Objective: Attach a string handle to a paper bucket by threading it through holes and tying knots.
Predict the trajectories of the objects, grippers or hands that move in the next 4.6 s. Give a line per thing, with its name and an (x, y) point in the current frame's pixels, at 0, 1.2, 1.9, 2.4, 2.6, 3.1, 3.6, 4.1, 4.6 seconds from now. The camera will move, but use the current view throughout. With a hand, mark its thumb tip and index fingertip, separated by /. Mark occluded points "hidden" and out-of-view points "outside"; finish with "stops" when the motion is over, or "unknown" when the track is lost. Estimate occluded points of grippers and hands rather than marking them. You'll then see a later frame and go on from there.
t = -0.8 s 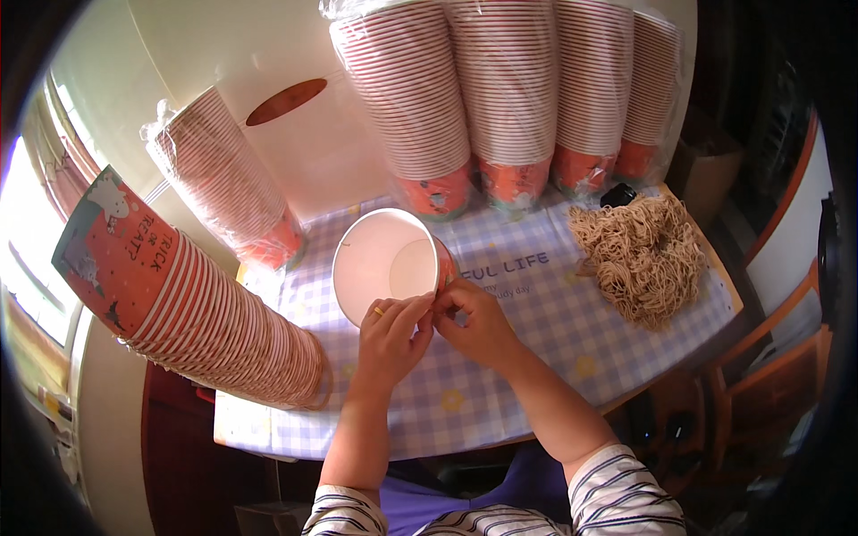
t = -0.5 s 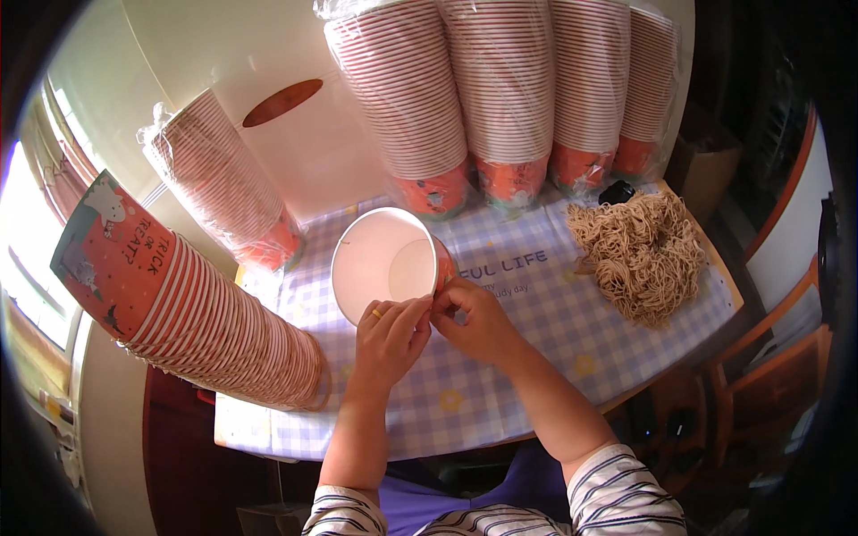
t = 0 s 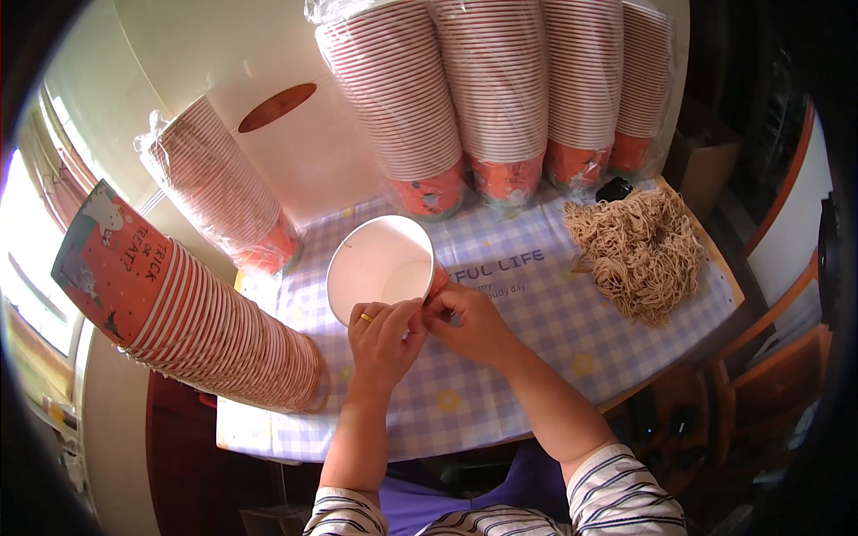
orange Halloween paper bucket: (385, 271) (389, 275) (404, 316) (364, 297) (380, 279) (377, 280) (376, 278) (376, 278) (384, 274)
tan string handle: (424, 310) (409, 313) (465, 286) (407, 318) (401, 321) (409, 305) (412, 306) (411, 307) (383, 295)
left hand: (412, 313)/(416, 301) (404, 320)/(404, 293) (319, 320)/(324, 306) (411, 331)/(410, 310) (398, 328)/(400, 308) (418, 311)/(412, 300) (416, 308)/(411, 306) (414, 308)/(410, 306) (387, 314)/(381, 303)
right hand: (427, 322)/(427, 314) (422, 328)/(425, 322) (472, 259)/(471, 256) (443, 291)/(439, 295) (418, 319)/(422, 307) (420, 314)/(424, 308) (420, 319)/(423, 312) (419, 320)/(423, 314) (411, 321)/(443, 284)

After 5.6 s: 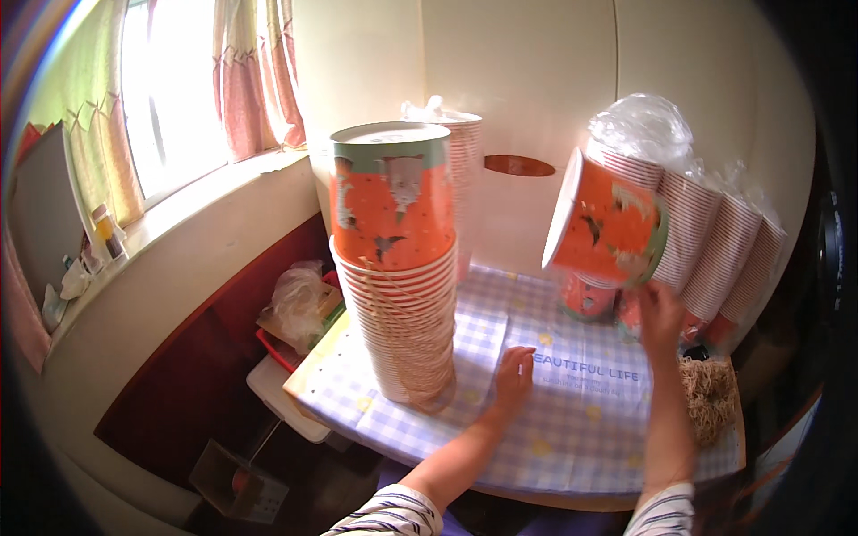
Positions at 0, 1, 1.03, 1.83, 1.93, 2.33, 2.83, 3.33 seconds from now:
orange Halloween paper bucket: (606, 222) (397, 188) stops
clear plastic bag: (641, 130) (641, 130) (641, 130) (641, 130) (641, 130) (643, 130) (651, 118) (565, 358)
left hand: (529, 355)/(532, 350) (544, 356)/(548, 352) (544, 356)/(548, 352) (545, 367)/(546, 364) (548, 370)/(548, 367) (554, 375)/(553, 372) (550, 375)/(548, 374) (531, 393)/(494, 362)
right hand: (638, 289)/(639, 283) (457, 142)/(443, 128) (457, 143)/(443, 128) (588, 260)/(591, 237) (626, 222)/(635, 208) (654, 162)/(646, 119) (687, 169)/(683, 155) (551, 430)/(548, 404)

